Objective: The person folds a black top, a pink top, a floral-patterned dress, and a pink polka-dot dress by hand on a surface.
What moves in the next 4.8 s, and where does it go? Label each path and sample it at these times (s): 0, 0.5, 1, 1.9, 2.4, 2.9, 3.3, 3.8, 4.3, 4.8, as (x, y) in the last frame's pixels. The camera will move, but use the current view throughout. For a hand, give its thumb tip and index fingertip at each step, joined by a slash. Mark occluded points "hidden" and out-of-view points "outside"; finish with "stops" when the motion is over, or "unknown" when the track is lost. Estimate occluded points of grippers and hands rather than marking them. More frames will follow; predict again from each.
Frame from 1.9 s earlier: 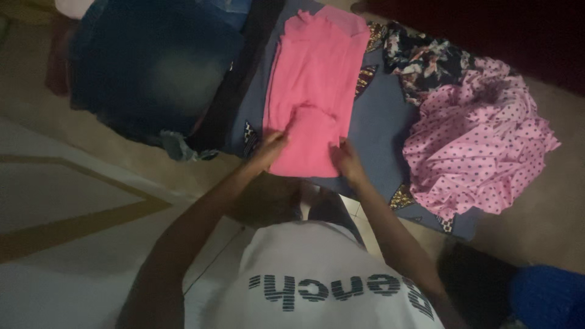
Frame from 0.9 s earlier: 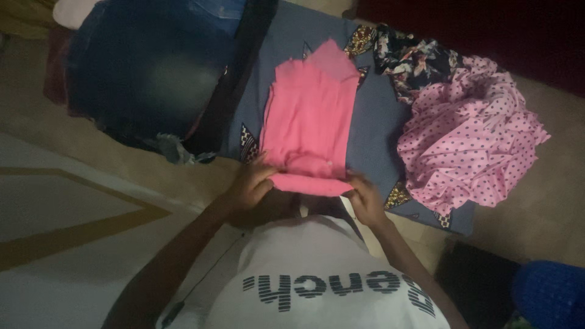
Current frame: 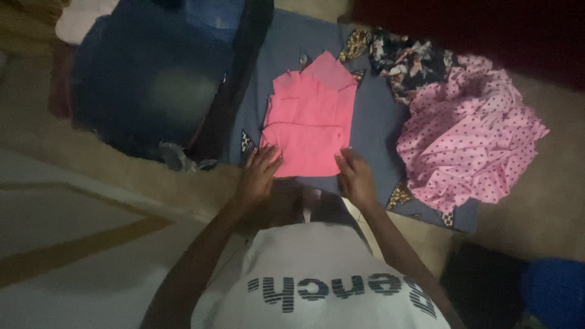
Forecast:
pink top: (310, 123) (312, 149) (308, 141) (336, 132) (302, 91) (224, 53) outside outside outside outside
left hand: (272, 175)/(281, 157) (271, 167)/(271, 158) (279, 130)/(268, 126) (329, 119)/(336, 118) (318, 108)/(291, 82) (210, 67)/(216, 53) outside outside outside (278, 0)/outside
right hand: (340, 174)/(336, 155) (354, 173)/(352, 174) (354, 130)/(360, 125) (359, 120)/(337, 114) (334, 81)/(300, 79) (222, 21)/(230, 17) outside outside outside outside

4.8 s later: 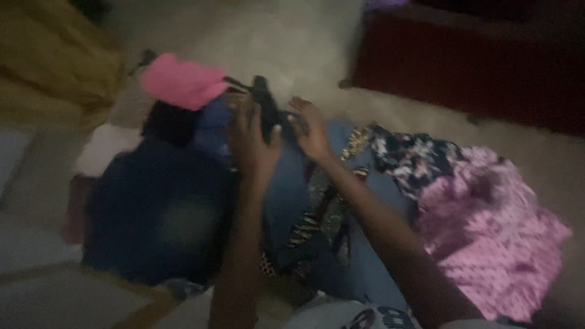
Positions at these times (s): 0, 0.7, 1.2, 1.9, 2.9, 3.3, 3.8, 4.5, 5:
dark floral-patterned dress: (411, 157) (402, 160) (371, 160) (308, 170) (372, 224) (371, 229) (359, 239) (367, 235) (330, 211)
left hand: (279, 131)/(255, 107) (376, 162)/(394, 169) (367, 183)/(364, 172) (310, 202)/(303, 174) (350, 208)/(353, 209) (345, 219)/(357, 226) (335, 216)/(332, 179) (333, 172)/(333, 163) (310, 147)/(296, 153)
right hand: (292, 116)/(294, 101) (395, 191)/(392, 186) (406, 200)/(414, 178) (347, 220)/(347, 192) (371, 271)/(372, 262) (389, 246)/(416, 194) (415, 292)/(416, 271) (439, 235)/(433, 218) outside/(377, 301)

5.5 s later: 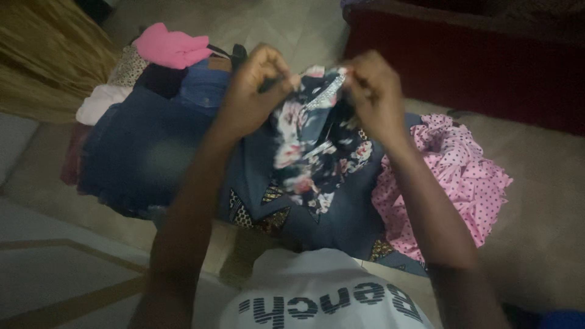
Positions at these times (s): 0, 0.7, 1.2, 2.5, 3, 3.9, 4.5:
dark floral-patterned dress: (315, 137) (274, 101) (327, 80) (312, 168) (316, 165) (318, 167) (323, 157)
left hand: (299, 85)/(289, 78) (237, 32)/(243, 30) outside (212, 210)/(212, 213) (292, 197)/(289, 187) (310, 121)/(300, 107) (312, 112)/(301, 95)
right hand: (341, 83)/(336, 80) (331, 167)/(326, 158) (472, 41)/(465, 49) (371, 256)/(373, 255) (327, 208)/(333, 191) (361, 122)/(381, 114) (367, 133)/(389, 120)

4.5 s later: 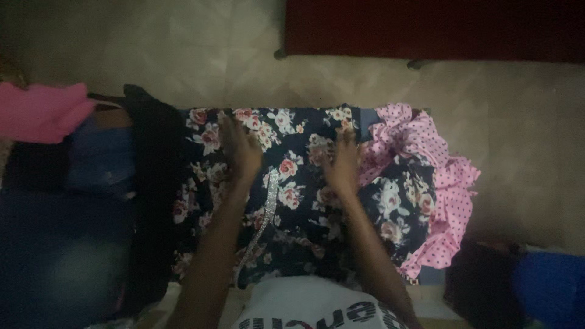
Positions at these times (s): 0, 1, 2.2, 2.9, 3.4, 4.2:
dark floral-patterned dress: (279, 190) (268, 235) (256, 204) (250, 210) (239, 205) (237, 205)
left hand: (255, 134)/(236, 118) (348, 242)/(335, 214) (219, 267)/(190, 242) (207, 263)/(200, 252) (300, 273)/(302, 248) (301, 255)/(306, 247)
right hand: (321, 155)/(343, 133) (344, 257)/(339, 243) (322, 79)/(329, 81) (257, 158)/(258, 147) (311, 220)/(298, 214) (304, 238)/(299, 230)

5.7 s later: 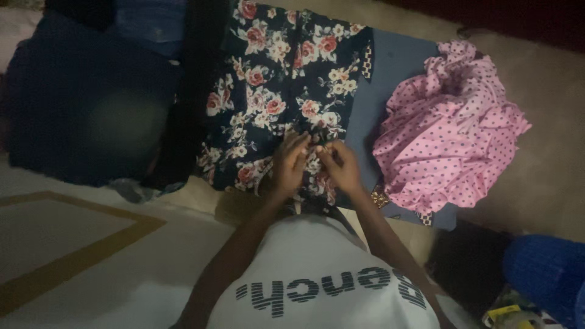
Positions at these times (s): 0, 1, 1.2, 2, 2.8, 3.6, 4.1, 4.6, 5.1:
dark floral-patterned dress: (282, 105) (282, 107) (283, 108) (290, 98) (283, 113) (309, 111) (317, 114) (323, 114) (327, 121)
left hand: (306, 151)/(308, 136) (302, 107)/(297, 88) (302, 69)/(297, 58) (306, 22)/(301, 13) (231, 148)/(210, 143) (267, 164)/(267, 154) (322, 188)/(320, 180) (341, 196)/(333, 191) (335, 204)/(335, 202)
right hand: (319, 152)/(324, 156) (354, 56)/(362, 50) (359, 46)/(366, 41) (371, 34)/(381, 21) (245, 29)/(235, 22) (326, 12)/(318, 2) (376, 53)/(377, 44) (352, 133)/(349, 135) (383, 156)/(382, 162)

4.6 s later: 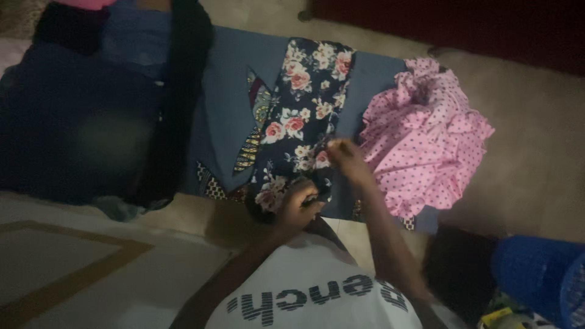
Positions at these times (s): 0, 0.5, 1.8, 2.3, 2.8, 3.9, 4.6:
dark floral-patterned dress: (302, 126) (306, 132) (296, 136) (297, 136) (297, 139) (301, 127) (298, 135)
left hand: (323, 204)/(315, 199) (318, 211)/(318, 209) (259, 176)/(244, 149) (232, 165)/(228, 154) (251, 179)/(219, 139) (271, 195)/(263, 189) (253, 206)/(245, 191)
right hand: (331, 143)/(329, 146) (361, 163)/(360, 169) (306, 196)/(303, 171) (303, 172)/(303, 165) (253, 136)/(250, 131) (264, 163)/(273, 155) (310, 198)/(300, 184)

